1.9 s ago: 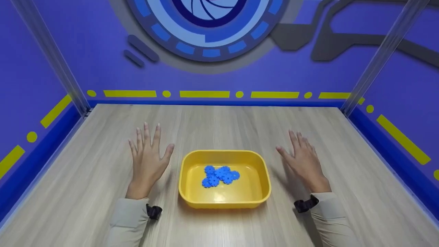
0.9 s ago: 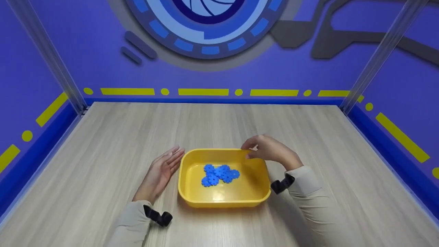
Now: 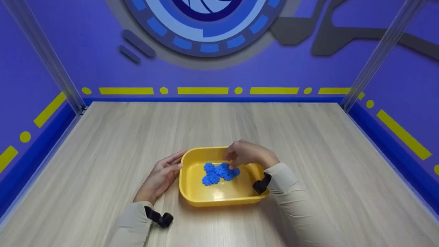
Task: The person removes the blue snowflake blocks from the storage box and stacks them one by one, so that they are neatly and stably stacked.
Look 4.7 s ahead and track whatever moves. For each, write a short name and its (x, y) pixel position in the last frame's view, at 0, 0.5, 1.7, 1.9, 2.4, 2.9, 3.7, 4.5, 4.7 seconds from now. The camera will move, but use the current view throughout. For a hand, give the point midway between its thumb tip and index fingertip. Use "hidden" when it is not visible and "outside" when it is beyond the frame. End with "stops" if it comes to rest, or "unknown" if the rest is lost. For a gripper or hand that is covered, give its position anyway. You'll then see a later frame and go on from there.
blue snowflake block: (228, 176) (227, 176) (230, 173) (233, 167) (245, 152) (263, 148) (277, 160) (281, 164) (281, 164)
right hand: (229, 168) (230, 175) (235, 171) (237, 166) (249, 153) (267, 149) (283, 159) (286, 163) (285, 162)

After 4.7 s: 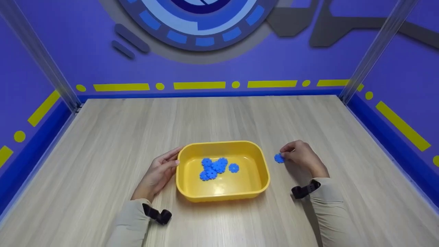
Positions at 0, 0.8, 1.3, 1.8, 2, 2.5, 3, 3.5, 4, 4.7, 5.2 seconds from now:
blue snowflake block: (217, 166) (217, 166) (217, 166) (217, 166) (217, 166) (217, 166) (217, 166) (217, 166) (218, 166) (227, 156) (236, 148)
right hand: (284, 156) (278, 148) (261, 145) (239, 148) (232, 152) (220, 159) (217, 165) (220, 169) (219, 164) (228, 154) (239, 147)

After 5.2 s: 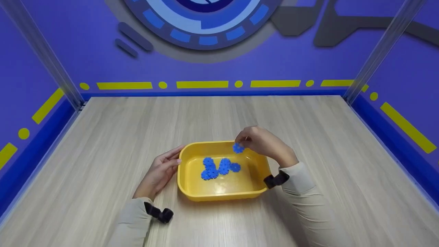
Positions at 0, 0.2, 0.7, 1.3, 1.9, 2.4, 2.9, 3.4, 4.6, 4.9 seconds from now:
blue snowflake block: (238, 148) (243, 146) (261, 146) (275, 150) (281, 155) stops
right hand: (241, 146) (247, 145) (265, 146) (279, 150) (286, 155) (287, 158) (287, 158) (287, 158) (285, 158) (283, 151)

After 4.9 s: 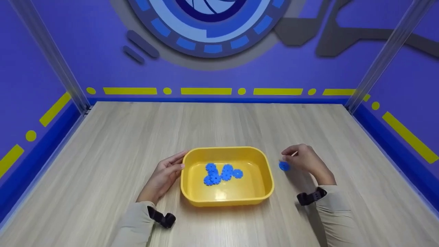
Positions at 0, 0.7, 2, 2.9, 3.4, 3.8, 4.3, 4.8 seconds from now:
blue snowflake block: (226, 176) (226, 176) (226, 176) (227, 177) (229, 176) (230, 173) (235, 170) (243, 162)
right hand: (285, 158) (262, 149) (228, 173) (229, 177) (231, 175) (234, 172) (238, 168) (244, 162)

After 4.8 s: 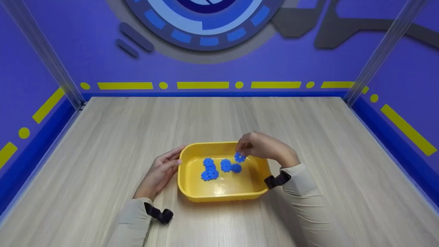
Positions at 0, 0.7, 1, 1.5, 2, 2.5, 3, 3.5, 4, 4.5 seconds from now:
blue snowflake block: (240, 157) (254, 152) (262, 151) (271, 151) (277, 155) (280, 157) stops
right hand: (242, 157) (258, 152) (265, 151) (275, 150) (281, 153) (285, 156) (286, 157) (287, 157) (285, 153) (271, 147)

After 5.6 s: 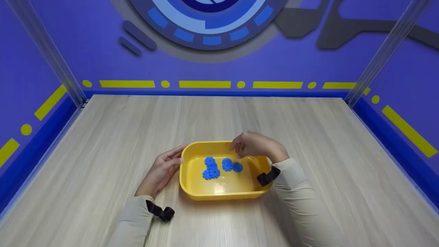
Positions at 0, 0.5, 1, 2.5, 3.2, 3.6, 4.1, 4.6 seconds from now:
blue snowflake block: (228, 167) (228, 167) (227, 168) (232, 165) (241, 155) (250, 151) (262, 148) (272, 150)
right hand: (236, 157) (230, 166) (229, 170) (234, 163) (243, 154) (252, 150) (266, 147) (276, 149)

